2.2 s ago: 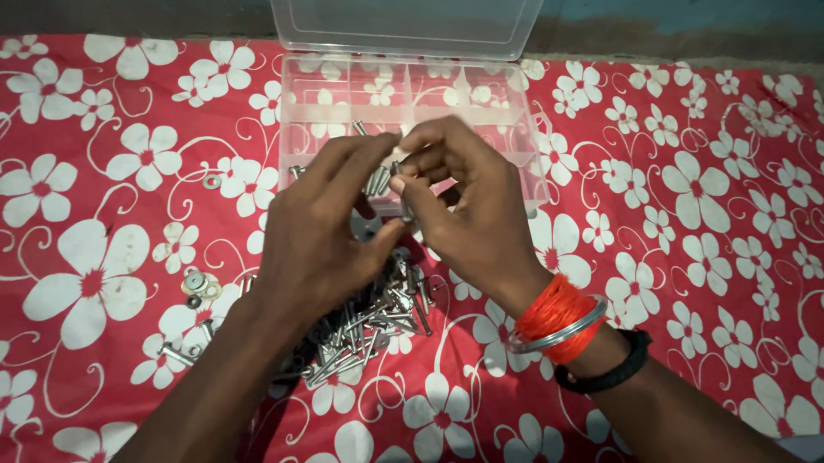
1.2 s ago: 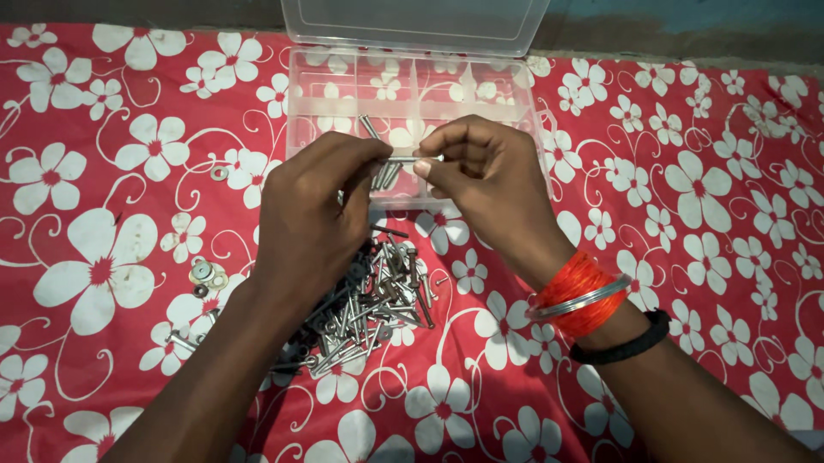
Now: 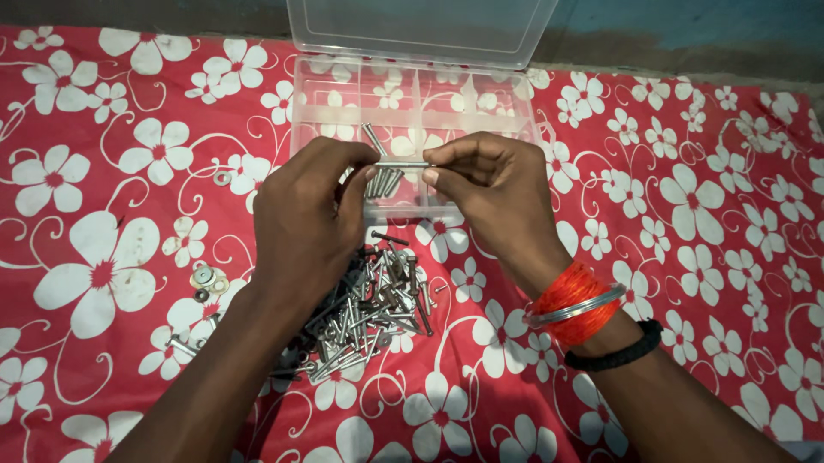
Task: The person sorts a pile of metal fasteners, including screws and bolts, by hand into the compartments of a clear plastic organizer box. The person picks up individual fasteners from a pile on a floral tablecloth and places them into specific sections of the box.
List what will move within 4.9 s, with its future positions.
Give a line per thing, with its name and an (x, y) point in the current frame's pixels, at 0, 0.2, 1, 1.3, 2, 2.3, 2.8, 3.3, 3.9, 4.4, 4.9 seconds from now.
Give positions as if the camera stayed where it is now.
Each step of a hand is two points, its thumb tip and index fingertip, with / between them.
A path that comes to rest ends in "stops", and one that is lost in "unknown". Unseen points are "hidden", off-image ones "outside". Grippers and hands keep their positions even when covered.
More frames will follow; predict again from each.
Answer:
long silver bolt: (402, 165) (401, 166) (399, 164) (405, 161) (422, 183) (412, 180) (416, 184) (416, 185) (398, 184) (408, 189) (392, 186)
left hand: (370, 169)/(369, 157) (366, 170)/(368, 159) (364, 168)/(365, 163) (370, 167)/(367, 170) (419, 221)/(410, 210) (405, 216)/(401, 194) (384, 194)/(376, 183) (413, 230)/(409, 205) (382, 191)/(385, 169) (397, 220)/(395, 200) (388, 209)/(385, 195)
right hand: (431, 176)/(430, 162) (427, 178)/(429, 164) (430, 171)/(426, 156) (431, 164)/(426, 146) (434, 171)/(420, 151) (416, 185)/(422, 148) (413, 192)/(418, 172) (416, 190)/(424, 158) (416, 190)/(408, 181) (407, 194)/(408, 173) (399, 196)/(396, 181)

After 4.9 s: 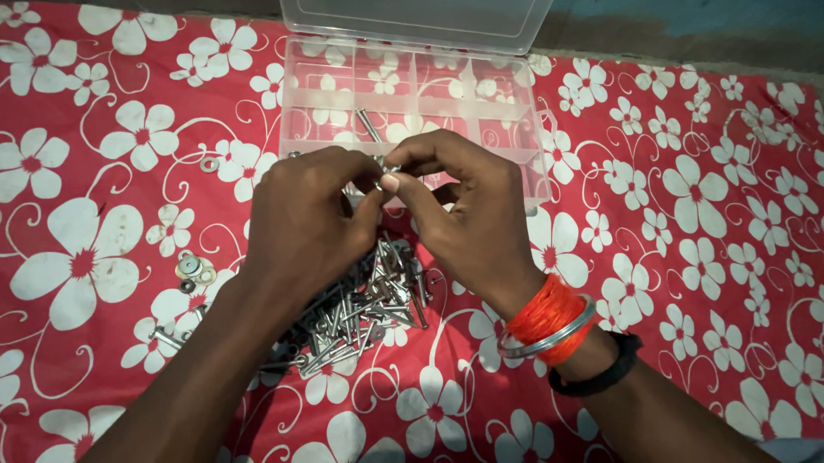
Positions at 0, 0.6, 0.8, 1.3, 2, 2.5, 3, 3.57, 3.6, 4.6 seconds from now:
long silver bolt: (386, 168) (401, 170) (402, 176) (382, 171) (411, 154) (404, 159) (399, 171) (415, 169) (415, 170) (404, 173)
left hand: (382, 193)/(379, 179) (380, 171)/(387, 149) (384, 169)/(389, 150) (372, 178)/(368, 155) (406, 216)/(401, 197) (387, 179)/(383, 154) (380, 182)/(379, 170) (394, 198)/(396, 182) (395, 197)/(398, 182) (400, 211)/(405, 141)
right hand: (393, 179)/(390, 164) (407, 184)/(416, 181) (400, 190)/(410, 182) (399, 190)/(398, 178) (398, 169)/(390, 170) (413, 173)/(401, 178) (420, 163)/(418, 150) (409, 163)/(413, 136) (409, 163)/(412, 135) (402, 189)/(412, 166)

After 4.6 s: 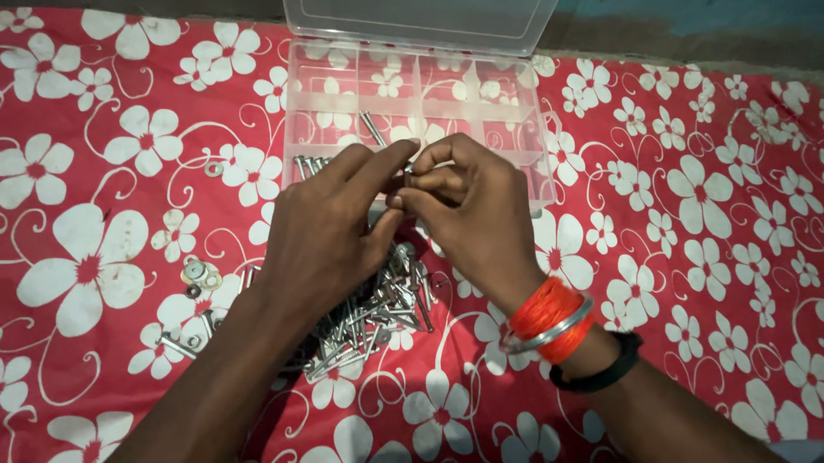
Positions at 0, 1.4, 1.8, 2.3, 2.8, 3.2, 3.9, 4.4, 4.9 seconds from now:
long silver bolt: (406, 174) (398, 175) (373, 181) (375, 183) (417, 188) (396, 174) (413, 153) (384, 170) (400, 161)
left hand: (402, 212)/(407, 142) (388, 192)/(377, 183) (354, 178)/(349, 171) (354, 168)/(352, 159) (417, 221)/(402, 218) (399, 182)/(384, 193) (379, 163)/(378, 170) (373, 173)/(368, 157) (371, 177)/(383, 128)
right hand: (405, 190)/(414, 167) (412, 175)/(424, 146) (388, 202)/(389, 176) (393, 213)/(379, 186) (429, 173)/(412, 159) (406, 185)/(400, 164) (444, 144)/(438, 133) (403, 188)/(402, 179) (408, 191)/(414, 145)

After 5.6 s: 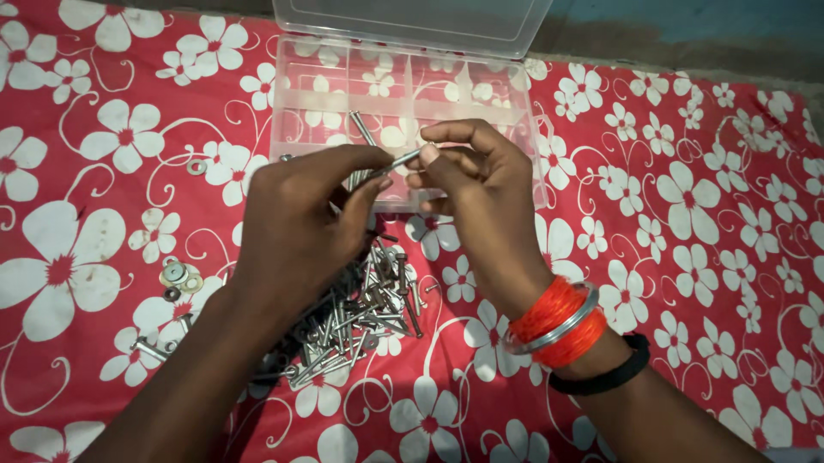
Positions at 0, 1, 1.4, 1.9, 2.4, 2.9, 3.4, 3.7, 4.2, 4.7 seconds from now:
long silver bolt: (403, 159) (387, 153) (386, 152) (376, 168) (379, 173) (383, 179) (413, 210) (412, 209) (417, 220) (418, 212)
left hand: (381, 179)/(385, 155) (353, 152)/(356, 154) (352, 161)/(353, 164) (357, 162)/(352, 147) (375, 192)/(405, 163) (350, 191)/(384, 136) (413, 237)/(405, 231) (416, 232)/(405, 226) (397, 197)/(405, 157) (389, 195)/(399, 168)
right hand: (428, 150)/(423, 133) (422, 149)/(414, 151) (411, 152)/(414, 147) (396, 188)/(400, 189) (403, 212)/(395, 199) (378, 213)/(393, 141) (397, 160)/(398, 194) (393, 161)/(399, 195) (394, 169)/(399, 214) (394, 173)/(413, 197)

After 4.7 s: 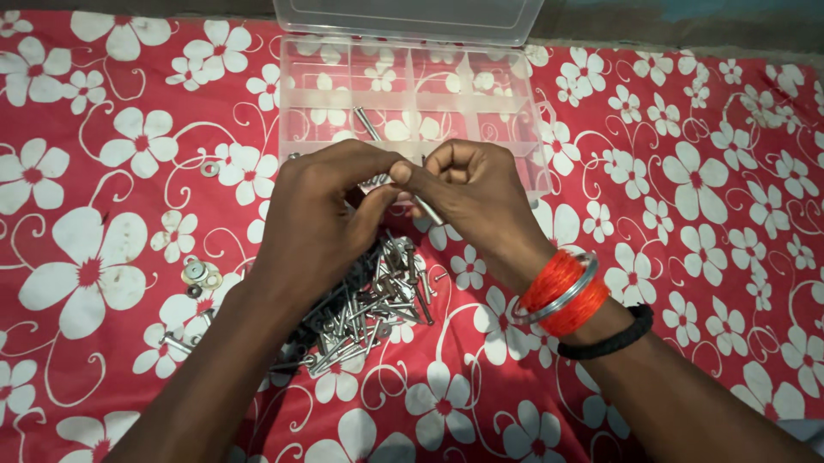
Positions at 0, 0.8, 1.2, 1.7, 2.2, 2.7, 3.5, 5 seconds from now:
long silver bolt: (424, 205) (400, 156) (411, 145) (415, 157) (386, 169) (406, 164) (374, 161) (397, 144)
left hand: (394, 188)/(403, 161) (396, 194)/(396, 173) (391, 170)/(382, 139) (389, 174)/(388, 159) (380, 181)/(371, 171) (403, 182)/(400, 159) (365, 157)/(364, 131) (401, 198)/(401, 169)
right hand: (399, 167)/(419, 190) (396, 172)/(388, 168) (409, 160)/(397, 162) (441, 148)/(420, 136) (403, 164)/(393, 151) (419, 160)/(402, 144) (395, 191)/(381, 170) (397, 150)/(393, 156)

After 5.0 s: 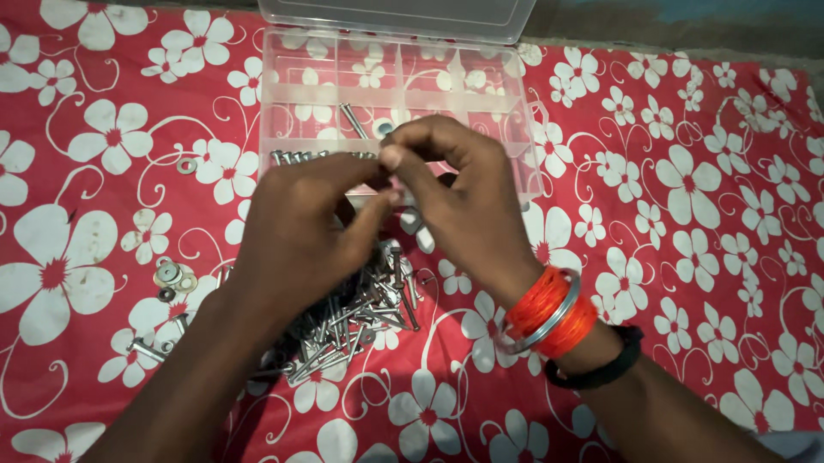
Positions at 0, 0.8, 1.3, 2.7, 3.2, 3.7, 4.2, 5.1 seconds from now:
long silver bolt: (388, 144) (398, 142) (391, 166) (382, 161) (395, 154) (396, 152) (369, 152) (359, 144)
left hand: (391, 199)/(392, 170) (371, 161)/(375, 146) (384, 198)/(380, 190) (380, 170)/(371, 158) (372, 163)/(373, 154) (374, 166)/(375, 156) (352, 155)/(351, 148) (325, 140)/(345, 109)
right hand: (388, 150)/(384, 156) (433, 136)/(431, 118) (395, 161)/(402, 142) (386, 173)/(386, 154) (419, 157)/(409, 139) (431, 150)/(419, 136) (409, 169)/(389, 160) (392, 179)/(389, 162)

